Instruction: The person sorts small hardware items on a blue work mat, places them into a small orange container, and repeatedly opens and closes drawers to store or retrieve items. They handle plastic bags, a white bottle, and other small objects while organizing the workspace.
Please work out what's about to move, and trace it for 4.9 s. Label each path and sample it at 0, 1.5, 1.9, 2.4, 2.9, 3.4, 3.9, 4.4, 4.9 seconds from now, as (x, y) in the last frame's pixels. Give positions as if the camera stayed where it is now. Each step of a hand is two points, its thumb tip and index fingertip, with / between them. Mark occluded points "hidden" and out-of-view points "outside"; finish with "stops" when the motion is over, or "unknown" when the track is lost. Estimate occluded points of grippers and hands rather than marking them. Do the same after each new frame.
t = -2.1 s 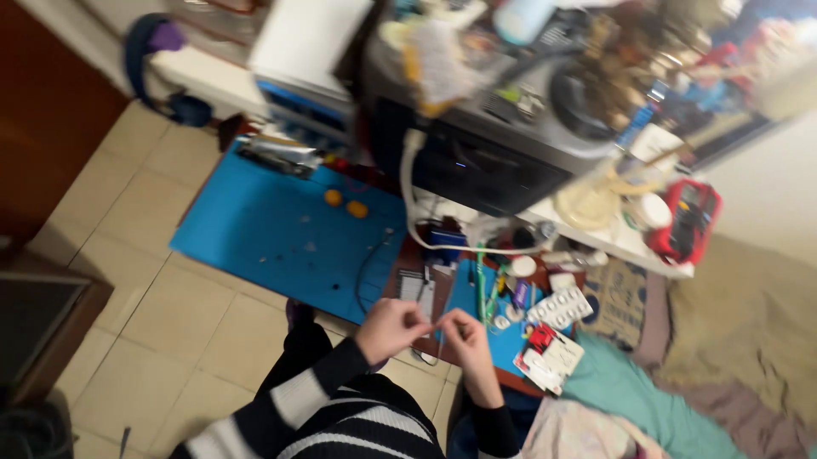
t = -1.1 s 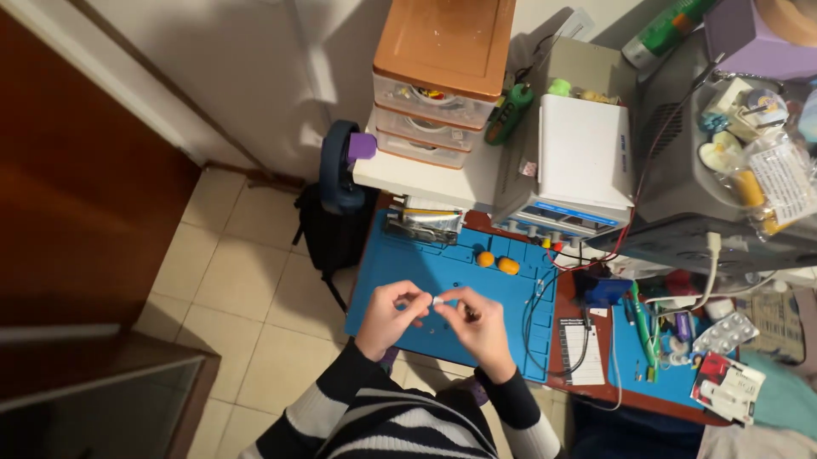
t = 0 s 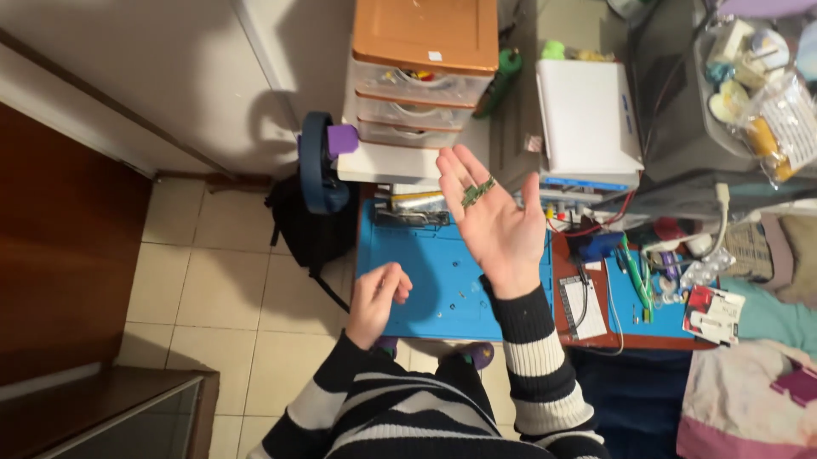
small green circuit board: (477, 193) (456, 293) (471, 273) hidden hidden hidden hidden hidden hidden
clear plastic drawer: (408, 135) (407, 140) (406, 163) (401, 179) stops
plastic parts bags with yellow label: hidden hidden (408, 158) (408, 158) (401, 165) (394, 152) (401, 159) (401, 157) (392, 143)
left hand: (397, 266)/(409, 291) (408, 145)/(406, 135) (404, 192)/(405, 195) (407, 212)/(401, 212) (415, 214)/(391, 191) (417, 215)/(396, 190) (401, 189)/(393, 157) (378, 157)/(384, 150) (399, 171)/(399, 159)
right hand: (539, 165)/(461, 146) (459, 277)/(443, 278) (461, 270)/(442, 278) (446, 198)/(446, 186) (423, 207)/(421, 160) (430, 178)/(429, 171) (430, 201)/(427, 205) (434, 200)/(430, 204) (429, 175)/(425, 173)

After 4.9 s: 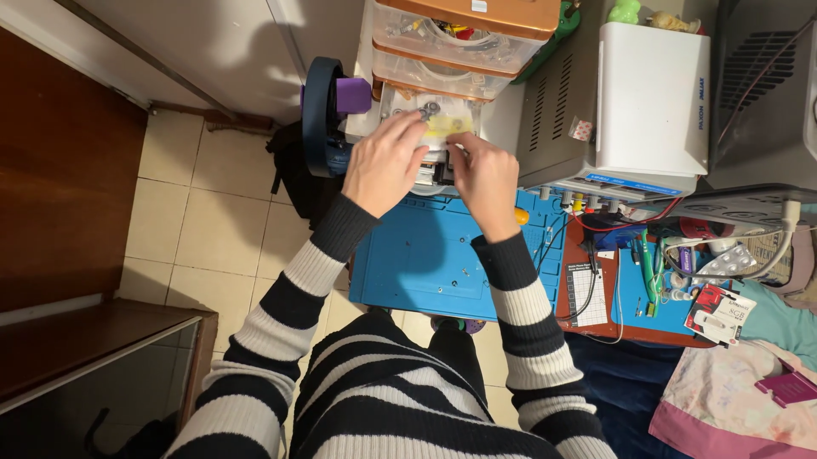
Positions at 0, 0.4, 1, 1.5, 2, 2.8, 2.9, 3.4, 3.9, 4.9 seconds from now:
clear plastic drawer: (429, 147) (427, 149) (425, 166) (425, 165) stops
plastic parts bags with yellow label: (442, 119) (432, 138) (432, 138) (420, 161) (418, 144) (420, 115) (431, 107) (436, 110) (437, 99) (434, 103)
left hand: (425, 141)/(426, 127) (428, 194)/(426, 178) (424, 222)/(421, 230) (431, 225)/(417, 225) (411, 192)/(398, 166) (414, 125)/(412, 106) (404, 130)/(398, 103) (405, 118)/(413, 112) (404, 124)/(408, 113) (405, 124)/(408, 128)
right hand: (457, 149)/(453, 147) (485, 187)/(477, 194) (464, 201)/(472, 185) (416, 197)/(429, 140) (440, 160)/(438, 135) (456, 130)/(452, 111) (464, 120)/(458, 102) (454, 125)/(453, 105) stops

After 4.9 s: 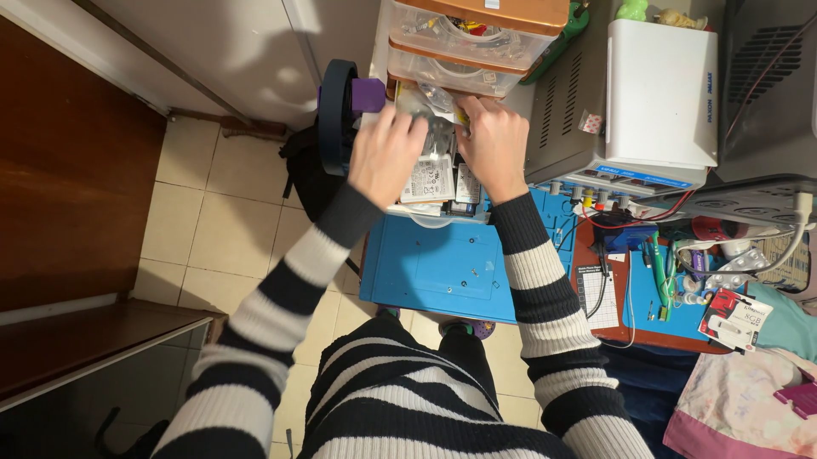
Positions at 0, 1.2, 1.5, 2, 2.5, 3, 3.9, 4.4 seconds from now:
small green circuit board: hidden (515, 292) (476, 280) hidden hidden hidden hidden (455, 269)
plastic parts bags with yellow label: (440, 102) (477, 154) stops
clear zip bag of small parts: (434, 138) (493, 279) (458, 264) (459, 270) (459, 272) (451, 279) (452, 275) (453, 266)
left hand: (412, 125)/(415, 128) (464, 281)/(461, 275) (469, 270)/(458, 268) (454, 265)/(452, 271) (455, 272)/(451, 276) (447, 278)/(442, 283) (447, 279)/(445, 285) (447, 273)/(442, 275)
right hand: (462, 126)/(461, 106) (486, 285)/(489, 289) (459, 275)/(468, 282) (468, 264)/(475, 278) (479, 268)/(470, 265) (468, 280)/(457, 274) (463, 291)/(454, 282) (473, 278)/(463, 278)

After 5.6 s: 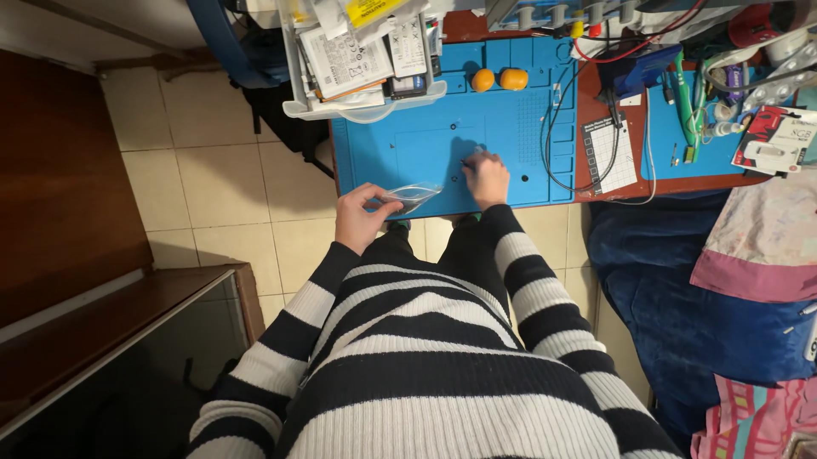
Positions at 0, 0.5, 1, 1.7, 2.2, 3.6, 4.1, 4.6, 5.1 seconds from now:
plastic parts bags with yellow label: (364, 11) (364, 11) (364, 11) (364, 11) (364, 11) (364, 11) (364, 11) outside outside
clear zip bag of small parts: (408, 200) (403, 201) (402, 200) (369, 220) (360, 221) (288, 244) (283, 211) (394, 169) (391, 169)
tiny metal part: (480, 149) (473, 148) (444, 150) (270, 139) hidden hidden hidden hidden hidden
left hand: (401, 203)/(393, 200) (395, 206)/(388, 205) (398, 203)/(388, 202) (382, 215)/(374, 211) (394, 202)/(383, 198) (348, 150)/(352, 155) (353, 116)/(352, 126) (380, 38)/outside (374, 54)/outside
right hand: (466, 171)/(471, 164) (464, 163)/(468, 160) (455, 149)/(458, 148) (368, 97)/(359, 94) (402, 201)/(399, 176) (382, 201)/(376, 174) (380, 200)/(371, 164) (450, 174)/(447, 148) (446, 176)/(443, 149)

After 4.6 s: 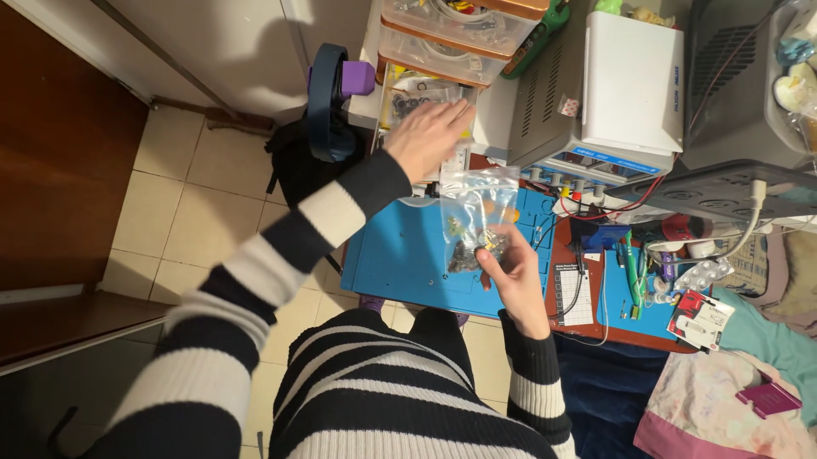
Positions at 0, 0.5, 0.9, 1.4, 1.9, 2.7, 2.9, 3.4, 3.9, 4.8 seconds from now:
clear plastic drawer: (425, 140) (425, 140) (425, 140) (425, 140) (426, 138) (421, 109) (419, 112) (426, 115) (423, 99) (429, 93)
clear zip bag of small parts: (477, 223) (476, 222) (428, 136) (421, 100) (419, 72) stops
left hand: (446, 144)/(473, 107) (444, 153)/(464, 99) (411, 146)/(410, 109) (416, 139)/(417, 93) (404, 209)/(417, 131) (411, 142)/(408, 70) (407, 144)/(405, 85) (421, 149)/(419, 77) (416, 118)/(391, 60) (407, 102)/(411, 84)
right hand: (478, 250)/(478, 231) (474, 251)/(475, 231) (454, 161)/(467, 138) (447, 124)/(455, 102) (425, 212)/(445, 147) (450, 144)/(452, 85) (443, 155)/(449, 80) (441, 151)/(447, 82) (436, 126)/(458, 93) (446, 118)/(452, 87)

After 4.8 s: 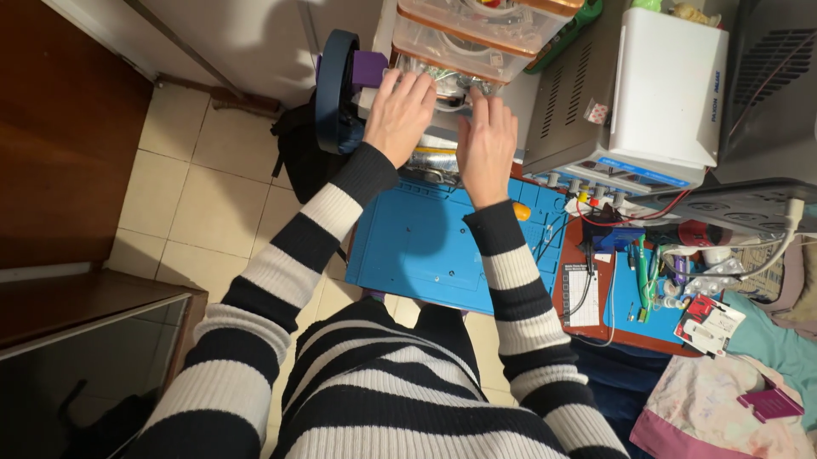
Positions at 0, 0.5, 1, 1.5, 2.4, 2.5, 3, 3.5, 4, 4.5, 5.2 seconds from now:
clear plastic drawer: (447, 92) (449, 94) (445, 91) (447, 82) (447, 79) (445, 79) (444, 87) (445, 80) (445, 81) (452, 71) (448, 85)
orange-topped plastic drawer unit: (477, 26) (477, 26) (477, 26) (477, 26) (473, 27) (472, 27) (469, 35) (464, 38) (475, 23) (480, 17) (480, 17)
left hand: (423, 101)/(429, 81) (417, 100)/(425, 70) (421, 102)/(424, 70) (423, 71)/(419, 56) (401, 69)/(386, 39) (400, 67)/(383, 33) (399, 67)/(391, 45) (408, 43)/(392, 0) (406, 52)/outside (410, 50)/(396, 37) (447, 102)/(442, 67)
right hand: (465, 121)/(474, 89) (466, 121)/(475, 87) (467, 114)/(471, 79) (472, 94)/(483, 92) (489, 97)/(509, 84) (489, 92)/(509, 79) (485, 94)/(523, 74) (500, 75)/(527, 45) (501, 75)/(540, 53) (480, 91)/(505, 79) (451, 107)/(464, 82)

